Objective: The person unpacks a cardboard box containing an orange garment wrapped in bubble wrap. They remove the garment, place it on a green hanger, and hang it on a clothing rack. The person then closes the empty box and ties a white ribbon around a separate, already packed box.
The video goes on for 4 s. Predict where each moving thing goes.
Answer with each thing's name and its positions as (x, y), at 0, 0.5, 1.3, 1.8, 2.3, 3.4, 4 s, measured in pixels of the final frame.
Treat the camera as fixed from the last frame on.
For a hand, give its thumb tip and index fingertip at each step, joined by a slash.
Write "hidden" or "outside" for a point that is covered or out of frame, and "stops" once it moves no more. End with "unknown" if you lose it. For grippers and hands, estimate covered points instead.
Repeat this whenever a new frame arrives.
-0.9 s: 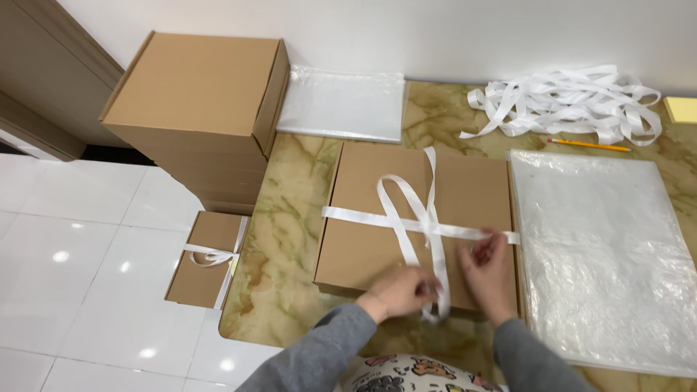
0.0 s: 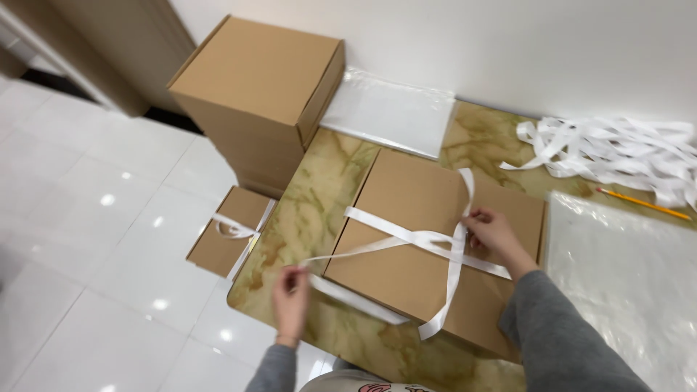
long white ribbon: (423, 238) (384, 236) (417, 251) (441, 256) (456, 238) (433, 363) (477, 387)
left hand: (303, 270)/(304, 272) (307, 332)/(290, 327) (302, 291)/(299, 299) (377, 243)/(377, 228) (367, 218)/(368, 212) (410, 369)/(410, 364) outside
right hand: (461, 217)/(467, 219) (634, 199)/(624, 200) (494, 291)/(497, 281) (493, 290)/(501, 277) (548, 271)/(551, 259) (487, 383)/(490, 381) outside

